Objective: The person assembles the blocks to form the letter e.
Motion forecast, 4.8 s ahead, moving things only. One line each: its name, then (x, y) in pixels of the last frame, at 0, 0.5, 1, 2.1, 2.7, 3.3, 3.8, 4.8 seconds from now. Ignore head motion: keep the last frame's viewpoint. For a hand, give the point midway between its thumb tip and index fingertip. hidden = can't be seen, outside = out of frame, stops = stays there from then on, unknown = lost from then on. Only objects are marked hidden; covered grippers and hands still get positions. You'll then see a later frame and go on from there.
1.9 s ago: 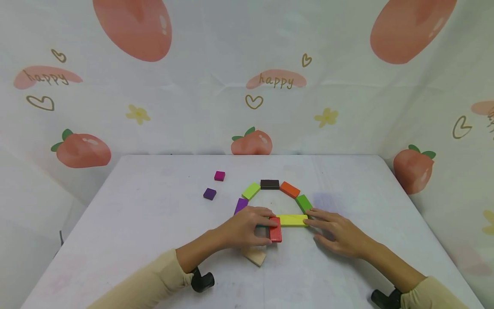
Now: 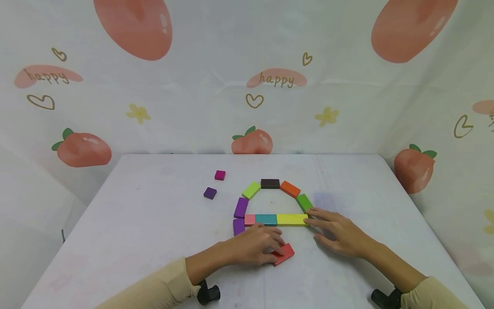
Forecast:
left hand: (280, 261) (279, 262) (276, 264) (275, 264) (275, 264) (268, 241) (220, 194) (209, 190)

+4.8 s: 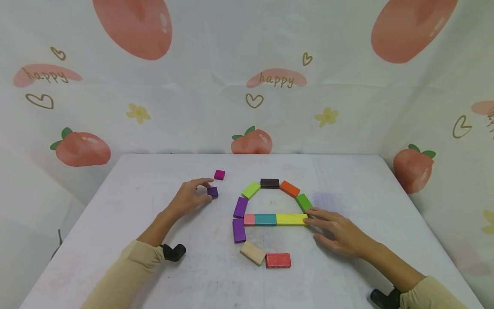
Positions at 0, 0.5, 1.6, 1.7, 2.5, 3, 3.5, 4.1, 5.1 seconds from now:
small dark purple square block: (212, 192) (235, 201) (292, 244) (294, 248) (297, 258) stops
left hand: (209, 190) (235, 198) (293, 240) (296, 244) (301, 257) (301, 256) (300, 255) (291, 230) (221, 168)

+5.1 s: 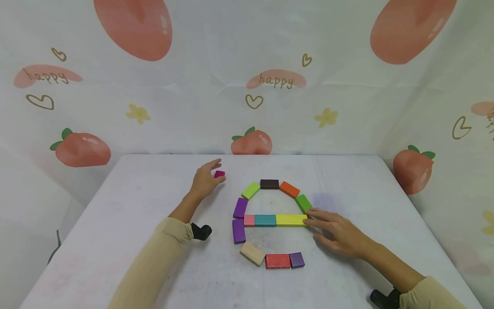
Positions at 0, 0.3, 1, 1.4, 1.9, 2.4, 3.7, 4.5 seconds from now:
small magenta square block: (220, 174) (219, 175) (220, 179) (245, 187) (277, 207) (301, 233) (310, 258) (310, 259)
left hand: (220, 169) (218, 171) (219, 173) (245, 180) (279, 201) (306, 228) (318, 256) (317, 258)

